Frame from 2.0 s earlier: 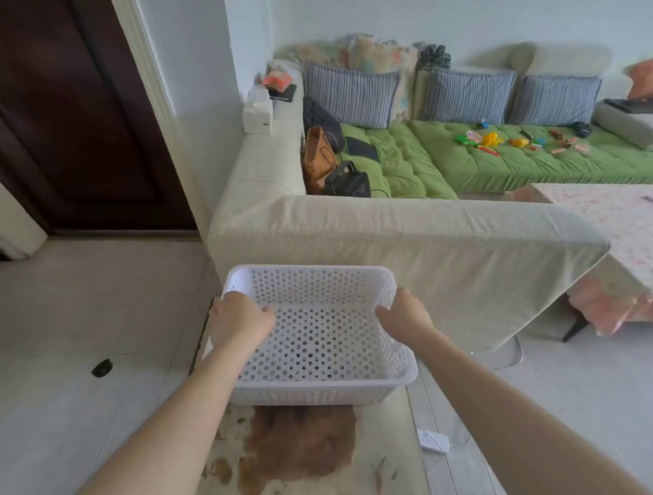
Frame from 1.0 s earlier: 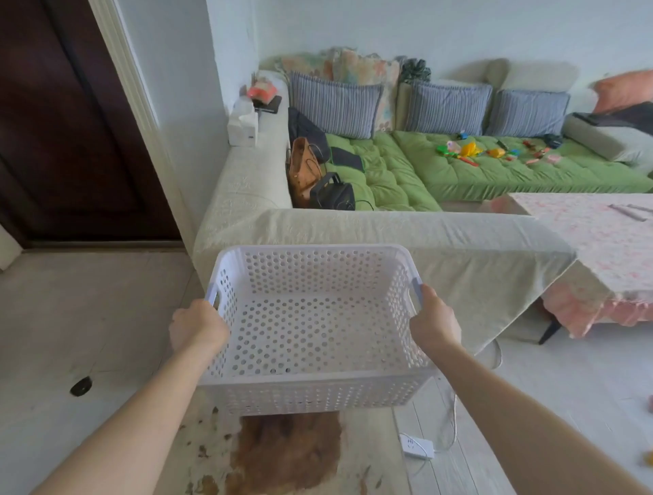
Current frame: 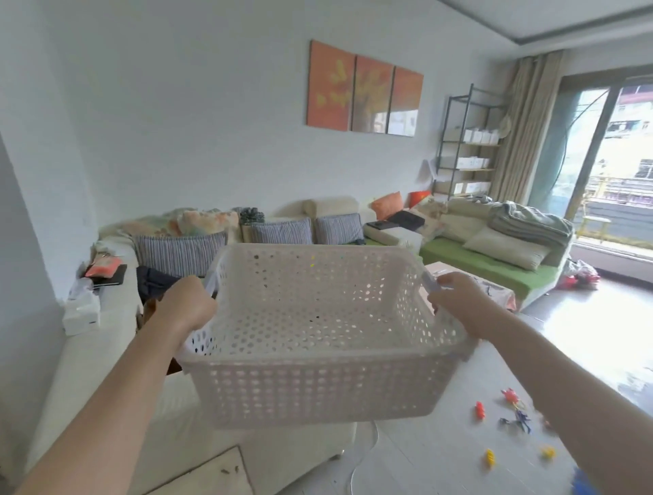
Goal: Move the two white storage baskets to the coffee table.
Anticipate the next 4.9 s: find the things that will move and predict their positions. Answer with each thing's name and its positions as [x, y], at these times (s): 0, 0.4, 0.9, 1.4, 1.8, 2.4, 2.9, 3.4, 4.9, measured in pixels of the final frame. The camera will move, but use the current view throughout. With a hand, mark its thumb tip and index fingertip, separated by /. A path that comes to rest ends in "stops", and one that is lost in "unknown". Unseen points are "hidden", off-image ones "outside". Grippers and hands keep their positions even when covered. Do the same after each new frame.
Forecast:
white basket with grey-blue handles: [324, 322] [405, 300] [441, 262] [454, 248] [455, 237] [442, 227] [432, 232] [418, 252] [407, 304]
white basket with slot handles: [324, 362] [390, 340] [426, 306] [437, 287] [438, 274] [429, 259] [418, 263] [407, 282] [399, 341]
left hand: [200, 305]/[203, 305] [296, 280]/[296, 278] [354, 242]/[359, 240] [388, 228]/[381, 227] [398, 223]/[399, 224] [397, 211]/[399, 210] [394, 216]/[393, 218] [386, 233]/[385, 234] [378, 286]/[379, 285]
right hand: [430, 301]/[429, 285] [509, 281]/[502, 275] [514, 250]/[515, 257] [517, 229]/[517, 243] [508, 221]/[506, 233] [483, 217]/[484, 225] [470, 229]/[470, 231] [450, 256]/[450, 260] [433, 316]/[433, 317]

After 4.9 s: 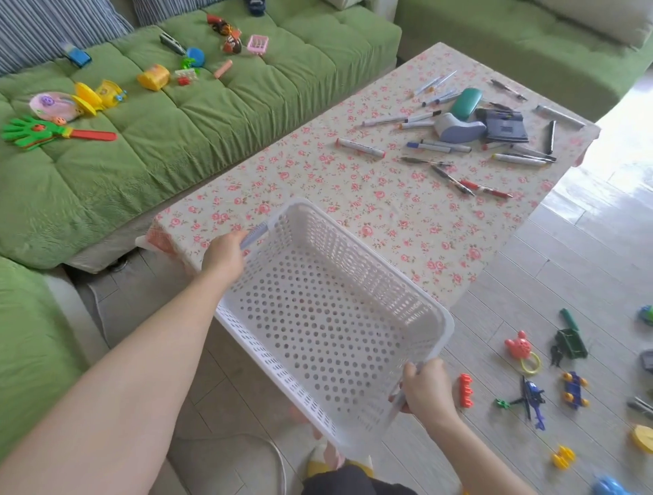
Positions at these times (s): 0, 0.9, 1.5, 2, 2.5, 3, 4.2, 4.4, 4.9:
white basket with grey-blue handles: [326, 322] [351, 235] [465, 127] [457, 170] [422, 212] [415, 223] [424, 209] stops
left hand: [230, 248]/[242, 230] [201, 115]/[215, 117] [303, 1]/[314, 18] [346, 94]/[352, 92] [341, 157]/[343, 153] [338, 169]/[341, 157] [329, 234]/[307, 221] [295, 276]/[274, 264] [269, 347]/[251, 349]
right hand: [411, 367]/[412, 369] [497, 307]/[483, 325] [613, 193]/[587, 217] [559, 222]/[546, 240] [499, 254]/[490, 266] [492, 262]/[483, 270] [430, 247]/[429, 253] [413, 256]/[400, 263] [402, 267]/[396, 273]

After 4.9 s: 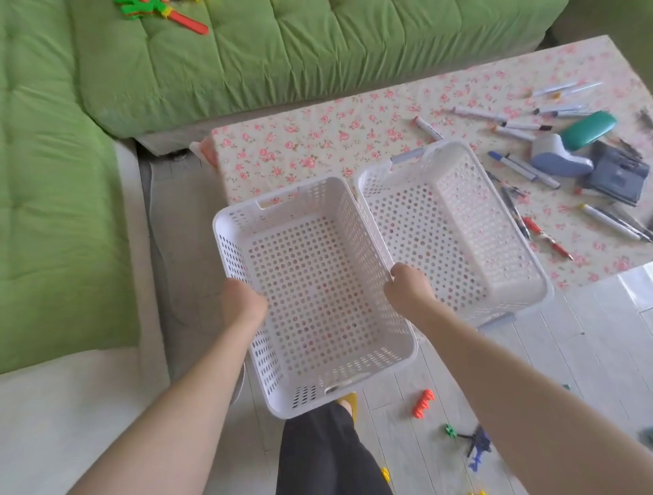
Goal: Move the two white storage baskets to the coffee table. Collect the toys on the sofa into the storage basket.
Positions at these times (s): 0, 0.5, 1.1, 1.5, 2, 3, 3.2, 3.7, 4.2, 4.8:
white basket with slot handles: [314, 296] [292, 252] outside hidden outside outside outside outside outside outside
green hand-shaped clapper: [158, 8] [158, 8] [158, 8] [158, 8] [158, 8] [158, 8] [158, 8] [158, 8] [158, 8] outside
left hand: [250, 298]/[236, 291] [162, 256]/[168, 251] unknown
right hand: [401, 284]/[393, 286] [383, 215]/[388, 209] unknown

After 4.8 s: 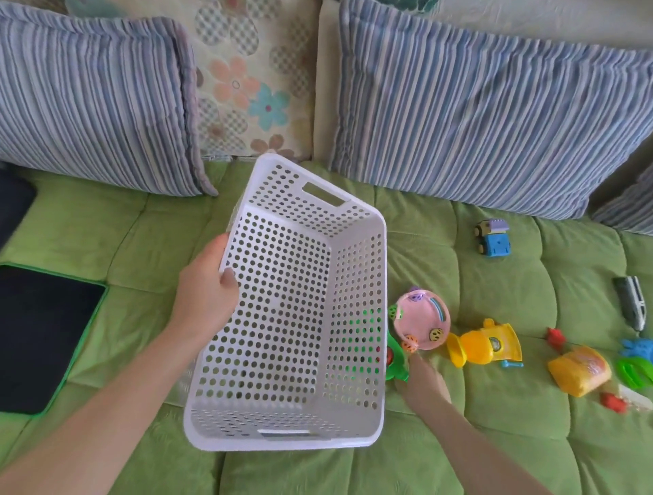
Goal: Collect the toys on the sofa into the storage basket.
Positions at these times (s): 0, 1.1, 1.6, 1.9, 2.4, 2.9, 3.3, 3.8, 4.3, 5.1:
white basket with slot handles: [291, 311] [343, 288] [371, 289] [388, 267] [373, 249] [377, 252] [427, 259] [441, 260] [472, 257] [469, 242]
green hand-shaped clapper: [396, 365] [423, 284] [377, 287] [394, 270] [380, 257] [383, 258] [423, 304] [449, 255] [469, 251] [465, 236]
pink toy tambourine: [420, 319] [420, 319] [420, 319] [420, 319] [421, 324] [472, 289] [437, 274] [446, 287] [469, 281] [472, 269]
yellow duck toy: [486, 346] [486, 346] [486, 346] [486, 346] [486, 346] [486, 346] [486, 346] [486, 346] [486, 347] [538, 278]
left hand: [227, 266]/[236, 227] [293, 229]/[295, 183] [330, 229]/[342, 187] [340, 213]/[351, 172] [333, 208]/[340, 168] [346, 207]/[356, 165] [394, 207]/[404, 166] [417, 212]/[435, 172] [440, 221]/[455, 177] [431, 219]/[443, 177]
right hand: [403, 380]/[404, 362] [422, 307]/[427, 317] [384, 296]/[380, 302] [470, 301]/[456, 302] [448, 314]/[443, 311] [511, 273]/[503, 285] [479, 278]/[473, 287] [539, 335]/[531, 340] [499, 342]/[506, 346] [577, 275]/[573, 277]

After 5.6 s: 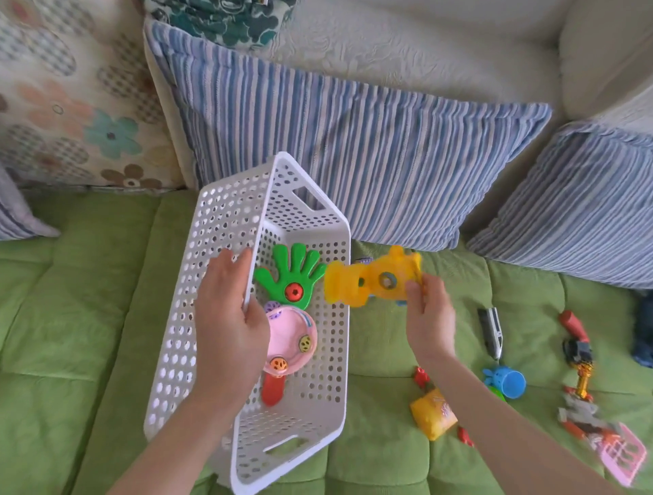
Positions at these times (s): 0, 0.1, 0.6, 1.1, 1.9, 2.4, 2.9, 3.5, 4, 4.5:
white basket with slot handles: [260, 322] [270, 322] [289, 309] [291, 316] [378, 389] [387, 378] [388, 374] [395, 375] [424, 384] [468, 374]
green hand-shaped clapper: [293, 294] [299, 284] [312, 286] [313, 290] [412, 360] [416, 363] [413, 360] [421, 360] [453, 345] [495, 348]
pink toy tambourine: [287, 341] [297, 343] [313, 336] [314, 347] [393, 445] [394, 431] [396, 425] [406, 429] [437, 439] [480, 435]
yellow duck toy: [373, 281] [339, 300] [342, 335] [344, 342] [427, 452] [428, 432] [428, 426] [436, 430] [474, 429] [515, 432]
small blue toy truck: [363, 261] [363, 261] [363, 261] [377, 265] [374, 385] [381, 383] [384, 376] [393, 377] [414, 390] [458, 386]
yellow toy bottle: [434, 413] [434, 413] [434, 413] [434, 413] [434, 413] [434, 413] [437, 426] [463, 406] [470, 390] [517, 394]
small red toy piece: [420, 377] [420, 377] [420, 377] [420, 377] [420, 377] [420, 377] [424, 373] [464, 357] [426, 354] [462, 362]
left hand: [242, 301]/[249, 252] [247, 302]/[248, 251] [271, 300]/[267, 250] [274, 304]/[268, 255] [348, 350]/[363, 297] [360, 360]/[366, 315] [363, 361]/[372, 314] [376, 367]/[382, 318] [397, 365]/[402, 312] [443, 364]/[454, 314]
right hand: [412, 279]/[407, 293] [374, 284]/[370, 294] [367, 285]/[385, 274] [364, 275]/[381, 271] [417, 351]/[412, 337] [423, 382]/[439, 370] [424, 381]/[431, 372] [463, 358]/[464, 364] [478, 323]/[473, 315] [469, 432]/[468, 418]

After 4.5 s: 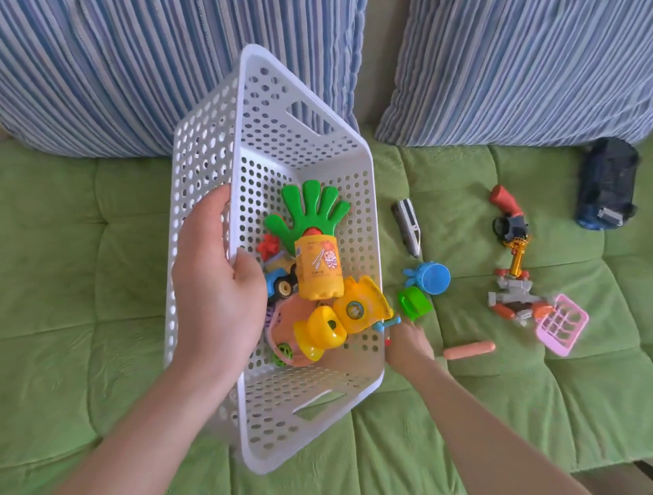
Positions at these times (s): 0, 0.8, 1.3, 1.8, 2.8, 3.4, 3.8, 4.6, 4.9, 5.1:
white basket with slot handles: [276, 260] [300, 260] [330, 271] [345, 199] [354, 200] [343, 202] [338, 198] [428, 252] [449, 254] [456, 247]
green hand-shaped clapper: [311, 219] [335, 210] [376, 185] [373, 155] [380, 168] [371, 173] [367, 168] [447, 195] [469, 210] [478, 210]
pink toy tambourine: [292, 330] [315, 326] [351, 344] [365, 265] [374, 262] [361, 268] [358, 273] [451, 322] [470, 319] [475, 316]
yellow duck toy: [342, 317] [363, 316] [399, 334] [408, 253] [411, 251] [400, 257] [400, 260] [495, 308] [509, 311] [510, 308]
small blue toy truck: [280, 280] [301, 274] [329, 287] [346, 223] [358, 224] [349, 229] [345, 229] [424, 277] [448, 279] [454, 276]
yellow toy bottle: [318, 266] [350, 258] [376, 275] [404, 191] [408, 199] [395, 205] [392, 205] [509, 246] [533, 255] [536, 256]
small red toy piece: [269, 246] [290, 236] hidden hidden hidden hidden hidden hidden hidden hidden
white and red toy block: [389, 341] [422, 274] [301, 228] [343, 166] [355, 175] [343, 181] [337, 179] [432, 205] [466, 215] [474, 216]
green U-shaped toy: [414, 302] [451, 266] [339, 217] [402, 151] [408, 165] [398, 170] [397, 167] [494, 203] [516, 218] [519, 221]
silver toy train: [408, 227] [408, 227] [408, 227] [408, 227] [437, 266] [441, 264] [465, 221] [460, 202] [482, 196] [494, 202]
blue toy cup: [432, 278] [432, 278] [432, 278] [432, 278] [428, 278] [429, 282] [439, 241] [419, 240] [444, 246] [451, 245]
left hand: [235, 252]/[233, 182] [265, 249]/[263, 182] [279, 241]/[272, 168] [307, 186]/[296, 123] [324, 198]/[315, 135] [309, 199]/[302, 136] [306, 197]/[298, 136] [380, 220]/[385, 157] [404, 228]/[439, 163] [406, 234]/[458, 177]
right hand: [384, 338]/[388, 324] [415, 269]/[427, 275] [340, 217]/[346, 199] [429, 229]/[433, 230] [433, 282]/[444, 274] [442, 281]/[452, 270] [460, 238]/[474, 226] [514, 264]/[508, 273] [467, 331]/[484, 344] [467, 340]/[484, 343]

